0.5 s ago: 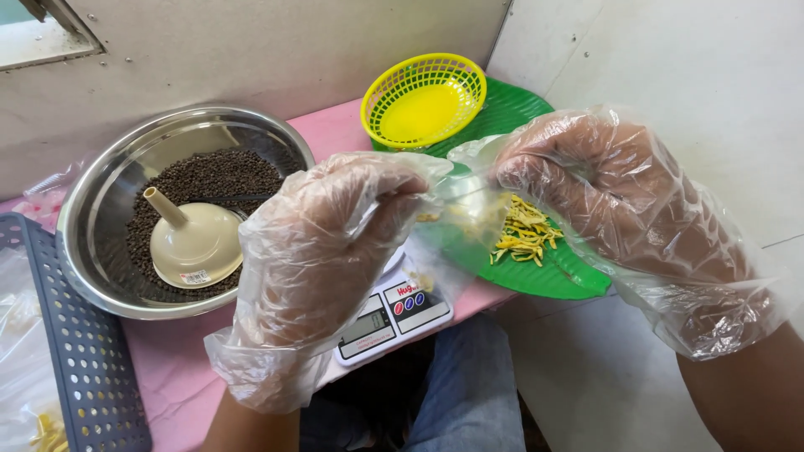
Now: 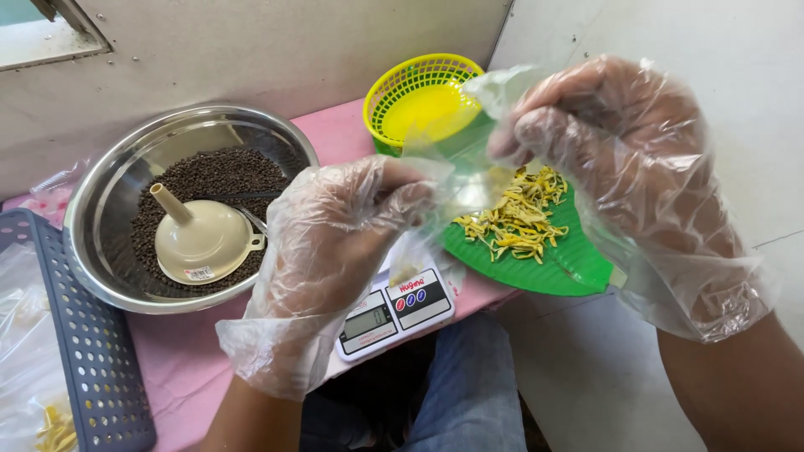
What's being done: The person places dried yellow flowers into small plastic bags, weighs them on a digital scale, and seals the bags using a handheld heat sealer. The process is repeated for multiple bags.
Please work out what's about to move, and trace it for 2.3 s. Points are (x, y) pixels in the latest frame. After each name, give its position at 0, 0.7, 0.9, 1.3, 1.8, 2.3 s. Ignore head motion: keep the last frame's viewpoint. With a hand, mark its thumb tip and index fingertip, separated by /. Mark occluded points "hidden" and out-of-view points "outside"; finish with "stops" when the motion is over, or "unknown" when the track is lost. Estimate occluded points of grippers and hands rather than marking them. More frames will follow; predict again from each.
long clear plastic bag with dried yellow flowers: (452, 195) (402, 173) (426, 182) (441, 198) (512, 195) (494, 179)
left hand: (435, 190)/(440, 186) (360, 155)/(373, 159) (378, 167)/(393, 170) (395, 199)/(399, 174) (410, 278)/(401, 273) (405, 287)/(393, 278)
right hand: (527, 125)/(528, 119) (372, 294)/(373, 291) (362, 298)/(362, 281) (389, 299)/(395, 297) (441, 264)/(428, 264) (498, 227)/(514, 223)

